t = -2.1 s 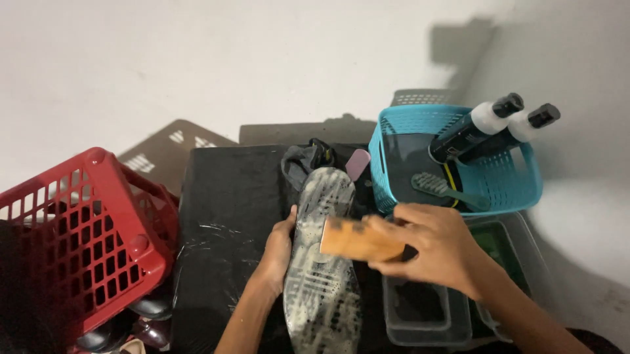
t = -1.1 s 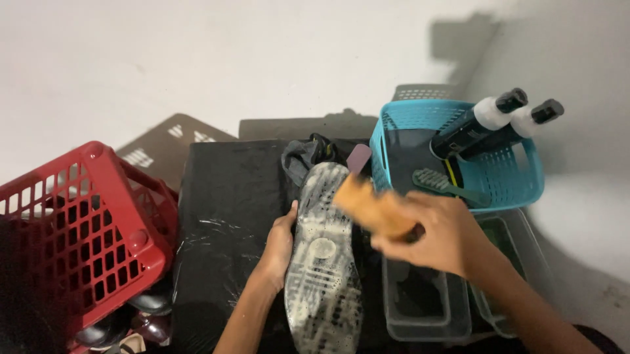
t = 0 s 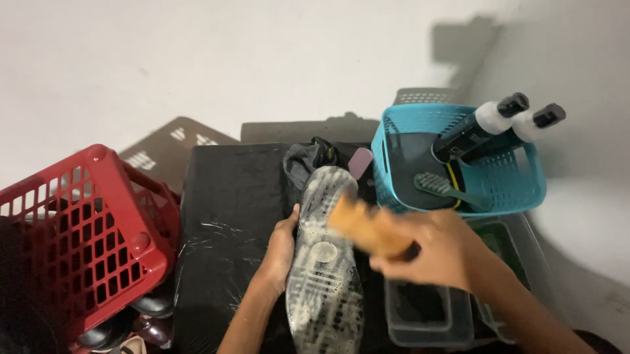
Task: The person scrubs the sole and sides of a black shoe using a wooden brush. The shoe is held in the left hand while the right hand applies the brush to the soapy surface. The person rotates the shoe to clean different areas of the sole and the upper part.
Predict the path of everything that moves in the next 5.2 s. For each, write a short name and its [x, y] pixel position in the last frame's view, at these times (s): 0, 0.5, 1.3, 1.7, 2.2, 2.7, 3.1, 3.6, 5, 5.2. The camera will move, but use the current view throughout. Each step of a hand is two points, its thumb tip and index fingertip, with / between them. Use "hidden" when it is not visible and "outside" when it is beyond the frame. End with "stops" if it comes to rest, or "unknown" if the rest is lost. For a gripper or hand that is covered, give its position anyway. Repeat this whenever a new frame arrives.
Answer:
wooden brush: [369, 229] [372, 207] [351, 209] [352, 204] [355, 199] [362, 190] [357, 240] [362, 233] [348, 264] [339, 263]
left hand: [302, 202]/[326, 218] [299, 204]/[327, 221] [305, 204]/[326, 216] [312, 197]/[323, 209] [302, 209]/[325, 229] [302, 207]/[325, 229] [302, 206]/[325, 229] [302, 206]/[322, 231] [302, 206]/[320, 233] [302, 206]/[315, 235]
right hand: [369, 270]/[374, 224] [371, 240]/[374, 213] [358, 243]/[357, 199] [358, 242]/[358, 203] [358, 233]/[362, 193] [365, 224]/[367, 175] [376, 268]/[364, 218] [376, 267]/[365, 218] [366, 291]/[358, 242] [348, 289]/[354, 242]

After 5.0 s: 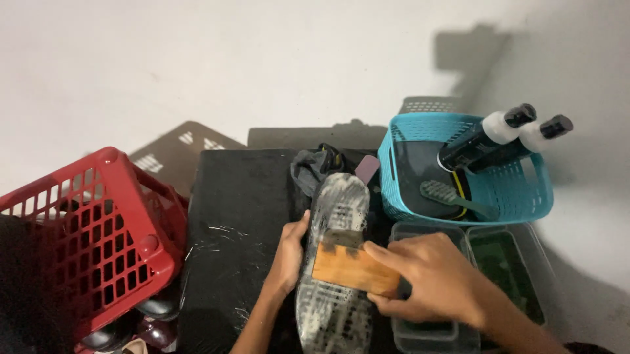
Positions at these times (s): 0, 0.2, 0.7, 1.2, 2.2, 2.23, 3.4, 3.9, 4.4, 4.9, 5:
wooden brush: [355, 268] [347, 267] [344, 323] [352, 346] [357, 333] [358, 324] [344, 311] [343, 309] [342, 311] [354, 300] [361, 259]
left hand: [310, 211]/[328, 238] [310, 210]/[323, 240] [309, 210]/[327, 234] [307, 210]/[327, 234] [309, 210]/[325, 236] [309, 210]/[325, 237] [307, 210]/[309, 241] [309, 210]/[316, 240] [308, 212]/[305, 245] [300, 217]/[328, 228] [300, 218]/[329, 235]
right hand: [374, 296]/[366, 247] [356, 294]/[362, 247] [354, 346]/[345, 305] outside/[338, 314] [368, 352]/[342, 309] [368, 337]/[348, 295] [349, 342]/[344, 297] [348, 340]/[345, 292] [350, 346]/[345, 297] [361, 332]/[349, 284] [358, 293]/[355, 250]

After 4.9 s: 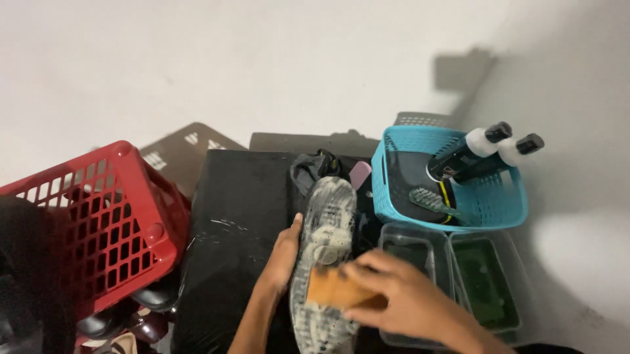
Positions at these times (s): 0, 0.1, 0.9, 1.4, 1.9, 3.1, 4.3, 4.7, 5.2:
wooden brush: [345, 289] [353, 252] [341, 230] [342, 230] [341, 267] [336, 313] [346, 260] [369, 251] [369, 300]
left hand: [299, 213]/[324, 226] [299, 213]/[325, 231] [300, 214]/[327, 230] [303, 215]/[307, 245] [304, 215]/[294, 248] [304, 214]/[294, 244] [304, 214]/[297, 246] [303, 214]/[290, 243] [302, 214]/[296, 245]
right hand: [349, 317]/[341, 275] [349, 281]/[348, 243] [344, 256]/[337, 212] [345, 259]/[341, 222] [345, 295]/[339, 258] [338, 331]/[330, 298] [345, 288]/[354, 250] [368, 273]/[374, 239] [372, 324]/[363, 290]

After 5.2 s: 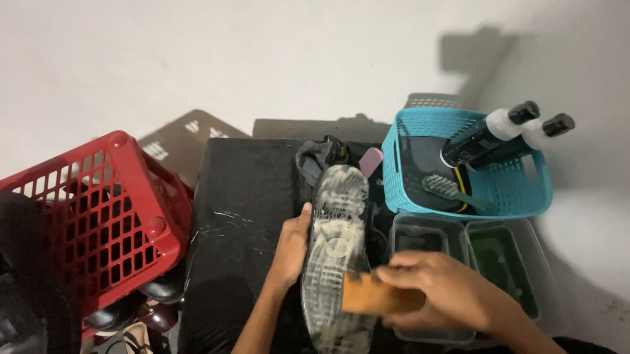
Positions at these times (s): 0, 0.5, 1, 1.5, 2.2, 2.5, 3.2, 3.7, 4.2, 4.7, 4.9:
wooden brush: [383, 295] [384, 265] [345, 332] [353, 348] [354, 287] [375, 271] [384, 270] [377, 273] [384, 267] [386, 296] [382, 259]
right hand: [386, 321]/[377, 285] [385, 293]/[384, 251] [351, 353]/[347, 313] outside/[331, 334] [360, 315]/[361, 272] [377, 294]/[379, 255] [390, 295]/[388, 257] [381, 298]/[381, 265] [393, 294]/[384, 248] [394, 321]/[381, 285] [386, 288]/[388, 243]

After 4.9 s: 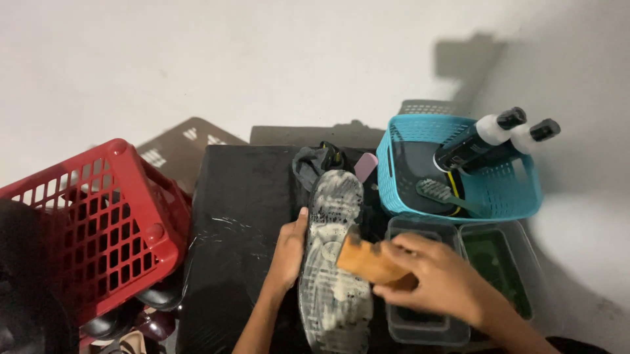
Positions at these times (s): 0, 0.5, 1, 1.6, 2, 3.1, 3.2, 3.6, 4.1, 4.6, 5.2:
black shoe: [332, 264] [332, 263] [332, 262] [335, 262] [335, 263] [333, 264] [334, 265] [333, 262] [336, 263] [338, 266] [285, 267]
wooden brush: [375, 263] [356, 257] [354, 268] [371, 221] [358, 237] [507, 255] [515, 251] [512, 274] [503, 273] [517, 275] [331, 193]
left hand: [306, 210]/[297, 241] [306, 210]/[303, 244] [305, 209]/[308, 244] [306, 211]/[298, 243] [305, 210]/[297, 242] [302, 214]/[328, 223] [303, 213]/[328, 223] [305, 206]/[325, 213] [305, 211]/[325, 241] [332, 219]/[307, 249] [270, 203]/[265, 244]
right hand: [380, 291]/[381, 247] [356, 285]/[367, 250] [354, 295]/[355, 250] [365, 255]/[374, 228] [351, 266]/[365, 246] [519, 282]/[519, 242] [516, 269]/[525, 239] [510, 280]/[516, 272] [492, 283]/[515, 288] [522, 296]/[518, 261] [333, 214]/[328, 177]

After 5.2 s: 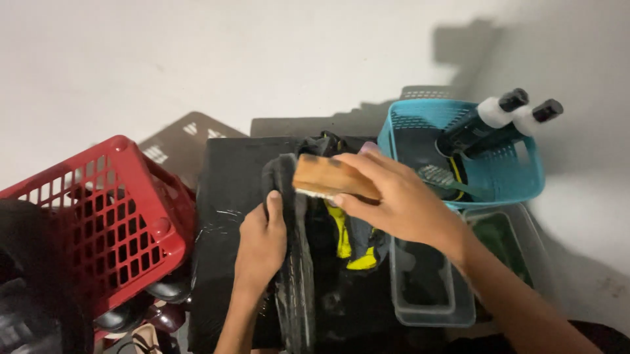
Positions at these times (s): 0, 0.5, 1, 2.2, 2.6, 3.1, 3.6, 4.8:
black shoe: [291, 254] [279, 255] [274, 250] stops
wooden brush: [335, 179] [299, 177] [302, 164] [290, 138] [294, 167] [309, 210] [305, 227] [286, 141]
left hand: [274, 192]/[271, 232] [250, 187]/[282, 224] [253, 181]/[280, 211] [253, 180]/[257, 196] [255, 180]/[260, 195] [254, 179]/[258, 197] [254, 180]/[256, 200] [253, 183]/[251, 198]
right hand: [338, 200]/[331, 163] [302, 199]/[291, 163] [301, 184]/[300, 146] [290, 160]/[299, 136] [297, 193]/[297, 163] [317, 237]/[308, 200] [310, 260]/[298, 219] [282, 161]/[295, 132]

